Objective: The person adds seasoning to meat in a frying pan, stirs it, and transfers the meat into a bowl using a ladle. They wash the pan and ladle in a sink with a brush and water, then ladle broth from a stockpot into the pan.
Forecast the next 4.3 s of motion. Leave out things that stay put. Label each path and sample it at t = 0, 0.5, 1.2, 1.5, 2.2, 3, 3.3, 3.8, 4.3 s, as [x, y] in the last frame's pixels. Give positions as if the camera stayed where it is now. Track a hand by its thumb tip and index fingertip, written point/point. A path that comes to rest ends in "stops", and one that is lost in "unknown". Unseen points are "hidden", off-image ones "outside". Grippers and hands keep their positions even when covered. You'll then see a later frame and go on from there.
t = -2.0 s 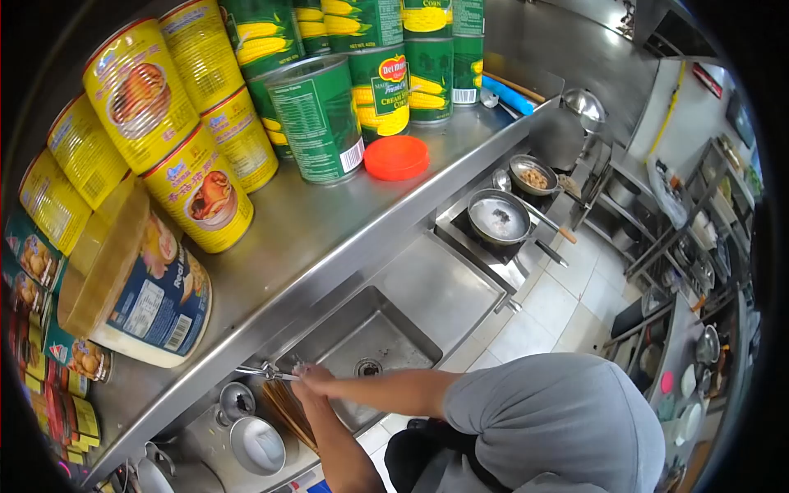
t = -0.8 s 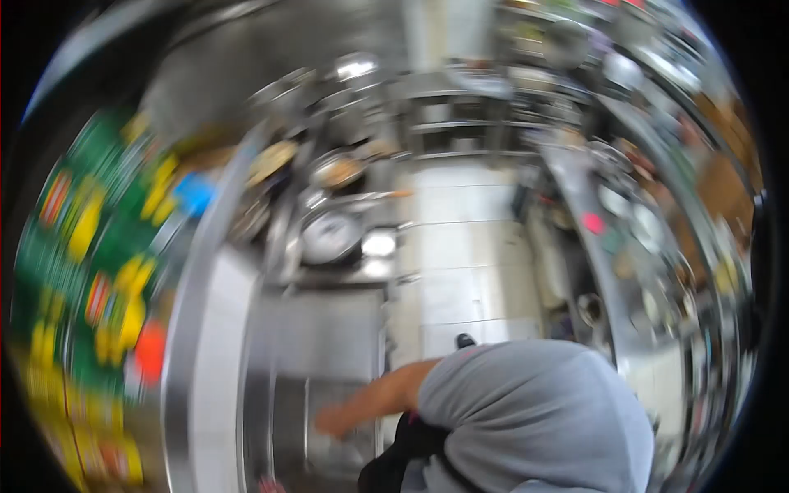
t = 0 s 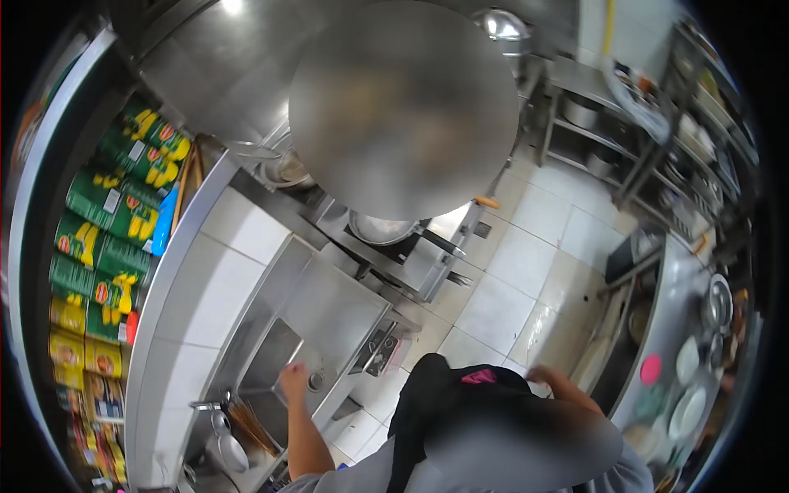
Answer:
wire mesh skimmer: [305, 154] [305, 154] [311, 142] [327, 101] [344, 96] [342, 99] [351, 90] [351, 79] [375, 90]
left hand: [302, 362]/[302, 364] [348, 136]/[361, 138] [346, 119]/[344, 116] [371, 113]/[373, 112] [384, 111]/[382, 117] [387, 116]/[385, 122] [392, 106]/[394, 111] [388, 96]/[391, 96] [408, 97]/[409, 95]
right hand: [522, 379]/[528, 375] [564, 282]/[563, 284] [604, 303]/[601, 304] [601, 210]/[597, 211] [597, 187]/[595, 192] [585, 160]/[582, 164] [586, 168]/[583, 172] [585, 161]/[583, 166] [585, 161]/[582, 166]

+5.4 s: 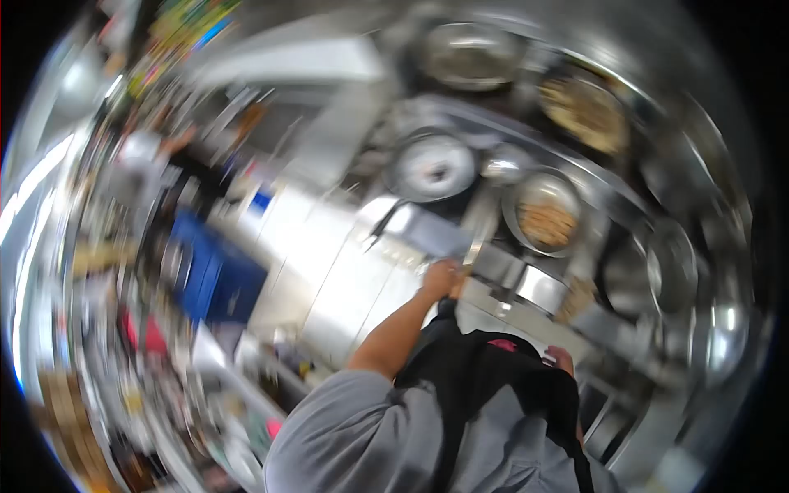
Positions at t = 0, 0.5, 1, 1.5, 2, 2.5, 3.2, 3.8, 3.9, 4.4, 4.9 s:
clear plastic seasoning container: hidden [219, 423] [224, 412] [213, 397] [423, 269] [551, 196] [550, 194] [475, 262] [426, 294] [281, 463] [309, 492]
black-handled frying pan: [546, 212] [546, 212] [546, 212] [546, 212] [546, 212] [546, 212] [544, 214] [496, 254] [468, 267] [360, 317] [381, 309]
browned meat pieces: [546, 224] [546, 224] [546, 224] [546, 224] [546, 224] [546, 224] [546, 224] [508, 260] [480, 271] [365, 321] [386, 314]
left hand: [460, 268]/[454, 263] [308, 430]/[310, 431] [227, 425]/[231, 399] [228, 386]/[206, 396] [436, 286]/[418, 243] [535, 214]/[546, 180] [535, 209]/[547, 175] [476, 284]/[466, 240] [446, 314]/[417, 271] [291, 452]/[276, 462] [326, 451]/[321, 457]
right hand: [551, 347]/[548, 344] [513, 333]/[513, 336] [424, 354]/[429, 354] [453, 271]/[457, 274] [497, 322]/[490, 327] [545, 338]/[541, 339] [506, 276]/[503, 281] [516, 365]/[526, 364] [505, 375]/[514, 372] [414, 400]/[420, 393] [436, 397]/[445, 388]

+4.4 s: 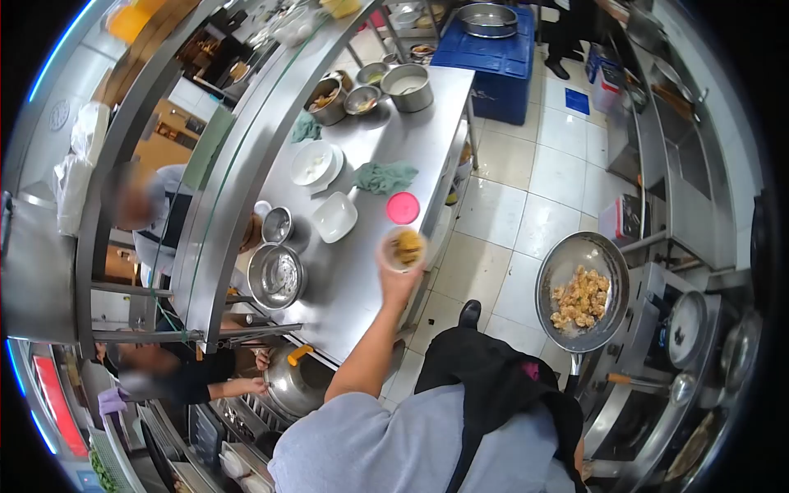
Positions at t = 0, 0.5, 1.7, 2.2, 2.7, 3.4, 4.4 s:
clear plastic seasoning container: [403, 249] [337, 273] stops
black-handled frying pan: [582, 292] [592, 313] [600, 386] [582, 283] [538, 205] [521, 137] [500, 158]
steel ladle with wooden handle: hidden hidden [689, 311] [590, 242] [563, 221] [560, 116] [508, 122]
browned meat pieces: [581, 299] [589, 319] [601, 393] [584, 293] [527, 231] [515, 106] [507, 162]
left hand: [426, 259]/[392, 235] [418, 285]/[400, 277] [551, 397]/[560, 376] [481, 344]/[484, 320] [463, 290]/[469, 264] [479, 217]/[477, 191] [491, 242]/[478, 218]
right hand: [556, 399]/[561, 401] [559, 416]/[564, 418] [563, 474]/[568, 477] [579, 389]/[585, 390] [559, 302]/[567, 301] [567, 238]/[573, 236] [542, 249]/[550, 248]

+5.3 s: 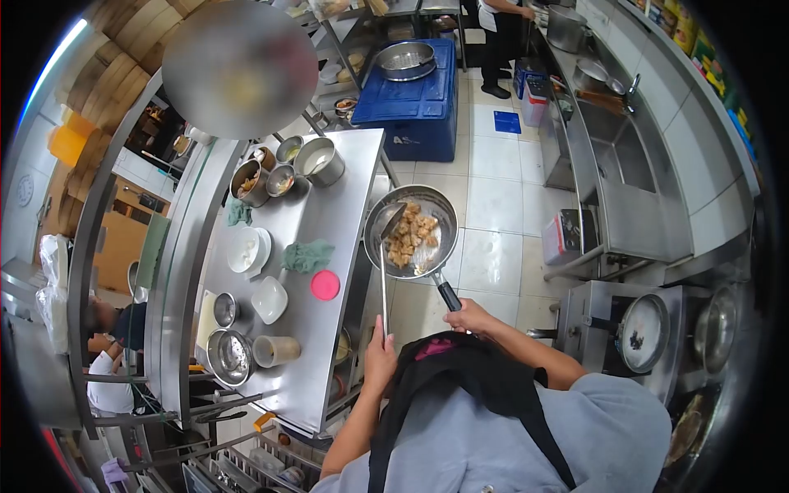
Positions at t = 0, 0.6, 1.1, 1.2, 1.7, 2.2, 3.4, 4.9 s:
black-handled frying pan: [411, 232] [415, 228] [406, 209] [407, 206] [409, 200] [437, 197] [434, 181] [430, 208]
steel ladle with wooden handle: [393, 221] [409, 232] [414, 224] [411, 203] [408, 212] [417, 215] [431, 209] [435, 233]
browned meat pieces: [411, 235] [419, 250] [405, 206] [396, 186] [413, 192] [454, 205] [436, 191] [433, 210]
left hand: [390, 334]/[376, 312] [355, 349]/[351, 323] [360, 330]/[357, 305] [358, 320]/[354, 295] [354, 315]/[350, 291] [380, 359]/[372, 337] [363, 340]/[362, 318] [373, 325]/[372, 304]
right hand: [444, 315]/[452, 312] [460, 313]/[468, 308] [440, 292]/[448, 288] [447, 304]/[456, 299] [444, 285]/[452, 281] [453, 282]/[461, 280] [462, 276]/[470, 271] [458, 287]/[465, 282]

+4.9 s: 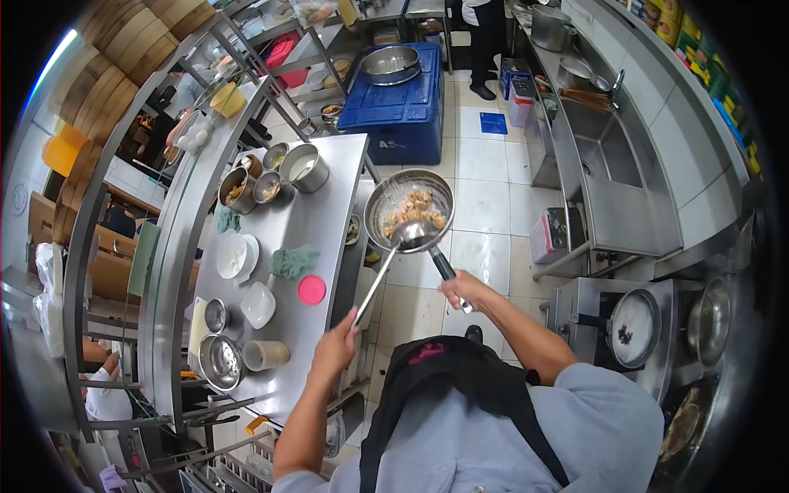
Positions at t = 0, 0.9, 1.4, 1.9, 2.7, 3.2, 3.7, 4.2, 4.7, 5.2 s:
black-handled frying pan: [409, 211] [405, 232] [418, 214] [402, 243] [304, 233] [294, 212] [276, 231] [271, 226] [263, 223] [273, 241]
steel ladle with wooden handle: [414, 235] [409, 221] [404, 232] [375, 247] [236, 301] [233, 300] [247, 234] [252, 229] [260, 244] [253, 218]
browned meat pieces: [413, 212] [407, 247] [418, 232] [389, 247] [250, 302] [260, 305] stops
left hand: [356, 326]/[355, 306] [375, 323]/[371, 304] [381, 314]/[386, 305] [357, 345]/[364, 339] [286, 353]/[281, 348] [297, 350]/[280, 351] [294, 319]/[279, 310] [283, 320]/[271, 307] [294, 330]/[285, 324] [278, 300]/[281, 288]
right hand: [439, 287]/[447, 283] [444, 317]/[451, 311] [439, 292]/[444, 287] [449, 323]/[456, 316] [376, 284]/[379, 273] [369, 237]/[370, 230] [354, 249]/[352, 243] [349, 249]/[348, 241] [335, 251]/[336, 244] [347, 261]/[347, 256]

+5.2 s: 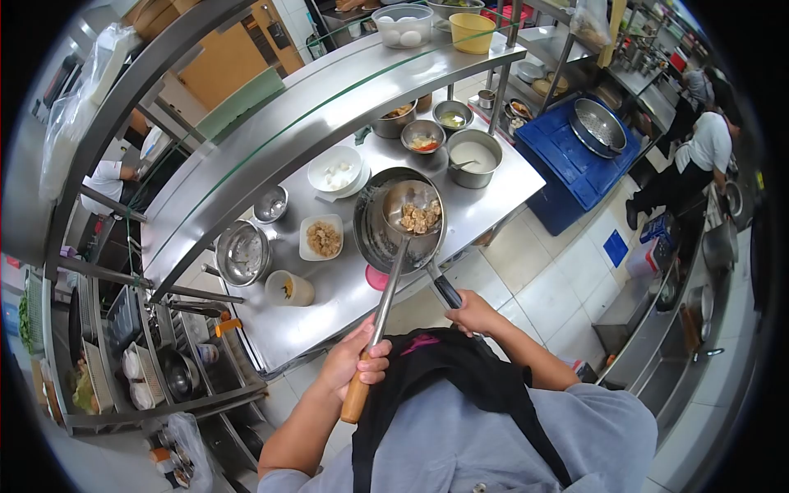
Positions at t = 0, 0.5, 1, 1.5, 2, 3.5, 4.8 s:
clear plastic seasoning container: [288, 290] [288, 290] [288, 290] [288, 290] [288, 290] [289, 290] [294, 240]
black-handled frying pan: [398, 221] [402, 209] [401, 205] [384, 186] [365, 187] [388, 214] [456, 200]
steel ladle with wooden handle: [413, 208] [299, 226] [306, 224] [305, 226] [284, 209] [405, 192] [476, 185]
left hand: [369, 324]/[380, 311] [294, 323]/[292, 308] [299, 323]/[293, 307] [294, 333]/[283, 311] [289, 343]/[276, 320] [309, 296]/[268, 297] [297, 257]/[278, 229]
right hand: [448, 313]/[451, 306] [448, 302]/[452, 296] [444, 296]/[449, 288] [434, 274]/[439, 271] [420, 273]/[422, 268] [450, 322]/[460, 314] [478, 321]/[491, 319]

